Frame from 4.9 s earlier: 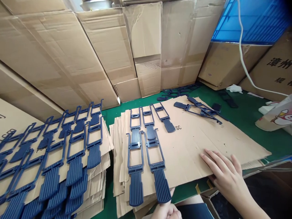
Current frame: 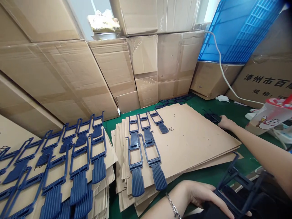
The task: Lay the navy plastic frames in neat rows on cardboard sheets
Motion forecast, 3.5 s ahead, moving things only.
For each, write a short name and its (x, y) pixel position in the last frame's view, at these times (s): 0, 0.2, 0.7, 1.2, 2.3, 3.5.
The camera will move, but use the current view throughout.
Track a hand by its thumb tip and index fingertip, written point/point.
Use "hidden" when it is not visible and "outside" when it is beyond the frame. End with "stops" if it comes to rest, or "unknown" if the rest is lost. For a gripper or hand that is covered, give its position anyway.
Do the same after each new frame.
navy plastic frame: (212, 117) (215, 109) (200, 108) (196, 98) (168, 117) (167, 119)
navy plastic frame: hidden hidden (204, 125) (198, 124) stops
bunch of navy plastic frames: (237, 189) (229, 181) (227, 185) (226, 180) (226, 191) (229, 188)
left hand: outside (231, 215)/(242, 209) (234, 214)/(231, 208) (233, 213)/(228, 207) outside/(234, 213) outside/(234, 214)
right hand: (217, 122)/(220, 117) (224, 117)/(223, 106) (215, 122)/(204, 105) (195, 111)/(207, 97) (167, 116)/(169, 115) (169, 114)/(169, 115)

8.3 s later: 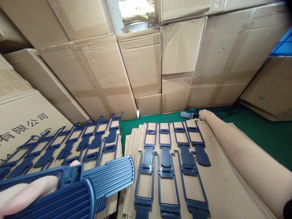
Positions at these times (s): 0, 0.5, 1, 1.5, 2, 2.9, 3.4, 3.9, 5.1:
bunch of navy plastic frames: hidden (52, 183) (152, 148) (166, 148) (164, 165) (112, 150) (102, 146) (116, 146) (110, 147)
small bunch of navy plastic frames: (196, 114) (201, 99) outside (212, 142) hidden hidden hidden hidden hidden
navy plastic frame: hidden hidden hidden hidden (215, 141) outside outside outside outside
right hand: (196, 117)/(199, 116) (206, 98)/(207, 97) (240, 114)/(267, 119) (180, 148)/(190, 148) (174, 165)/(172, 155) unknown

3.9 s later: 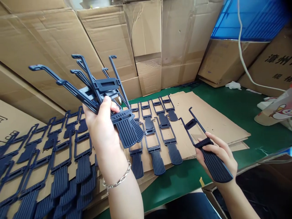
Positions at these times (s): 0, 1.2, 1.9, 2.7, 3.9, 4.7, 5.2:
bunch of navy plastic frames: (103, 100) (98, 104) (113, 104) (169, 109) (112, 104) (141, 112) (156, 103)
navy plastic frame: (204, 145) (187, 142) (188, 142) (190, 143) stops
navy plastic frame: hidden hidden hidden hidden (201, 117) (179, 104) (184, 105)
left hand: (110, 100)/(101, 97) (105, 100)/(94, 98) (114, 96)/(108, 102) (177, 107)/(171, 103) (115, 97)/(114, 97) (145, 98)/(140, 96) (162, 98)/(148, 83)
right hand: (197, 151)/(202, 150) (186, 156)/(189, 144) (194, 161)/(190, 143) (172, 162)/(169, 162) (200, 124)/(206, 124) (182, 111)/(186, 110) (175, 148)/(181, 124)

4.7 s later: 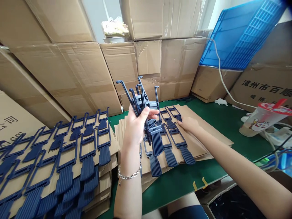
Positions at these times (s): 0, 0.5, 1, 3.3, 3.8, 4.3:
bunch of navy plastic frames: (145, 116) (157, 110) (150, 107) hidden hidden (226, 128)
navy plastic frame: hidden hidden (170, 114) (199, 139) stops
left hand: (149, 106)/(145, 104) (160, 107)/(151, 96) (157, 106)/(150, 95) unknown
right hand: (177, 120)/(182, 120) (170, 146)/(174, 127) (187, 138)/(184, 133) unknown

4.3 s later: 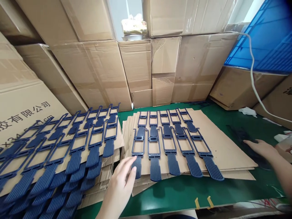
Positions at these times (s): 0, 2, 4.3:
large cardboard sheet: (187, 143) (195, 145) (200, 159)
bunch of navy plastic frames: (249, 145) (245, 139) hidden
left hand: (133, 168)/(136, 159) (138, 179)/(138, 181) (127, 180)/(129, 173)
right hand: (247, 141)/(253, 140) (256, 166)/(250, 160) (264, 185)/(272, 180)

